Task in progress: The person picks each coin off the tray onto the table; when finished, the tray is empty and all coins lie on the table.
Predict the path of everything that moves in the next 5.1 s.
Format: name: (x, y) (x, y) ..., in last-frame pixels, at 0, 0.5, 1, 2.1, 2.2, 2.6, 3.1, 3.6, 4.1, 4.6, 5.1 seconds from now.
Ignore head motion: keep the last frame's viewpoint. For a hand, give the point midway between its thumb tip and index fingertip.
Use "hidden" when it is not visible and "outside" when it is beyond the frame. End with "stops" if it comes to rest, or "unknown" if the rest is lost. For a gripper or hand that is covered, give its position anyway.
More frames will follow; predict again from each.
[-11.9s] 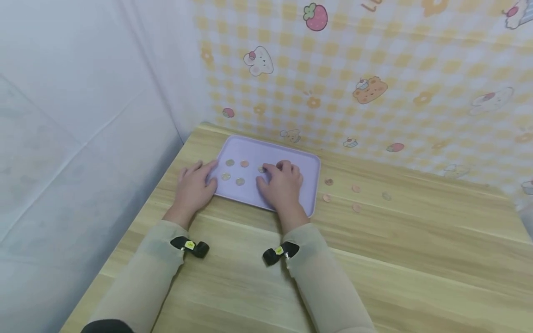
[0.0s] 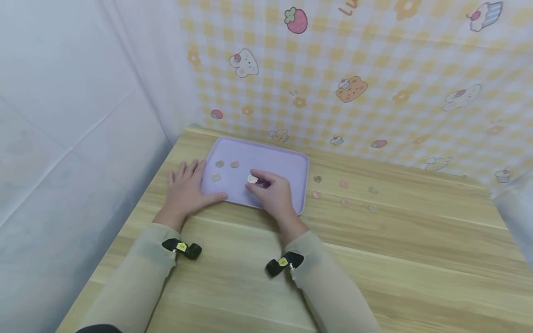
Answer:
gold coin: (252, 179) (297, 177) (340, 180) (392, 190) (392, 191) (392, 193) stops
right hand: (246, 178) (290, 177) (335, 179) (390, 190) (390, 190) (396, 189) (396, 190) (395, 190) (382, 185) (344, 179) (309, 173)

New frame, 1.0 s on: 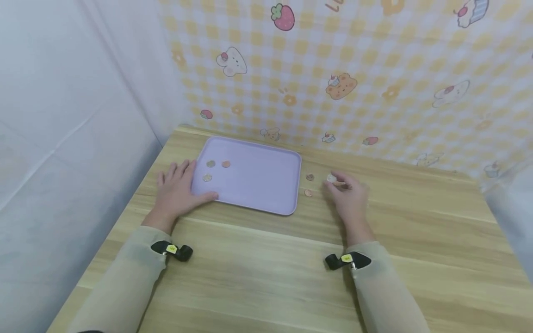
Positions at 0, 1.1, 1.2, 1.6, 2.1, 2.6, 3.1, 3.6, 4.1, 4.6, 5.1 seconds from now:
gold coin: (331, 178) (384, 187) (384, 188) (384, 190) stops
right hand: (326, 178) (382, 187) (382, 187) (388, 186) (387, 187) (387, 187) (374, 182) (335, 177) (300, 172) (287, 164) (248, 168)

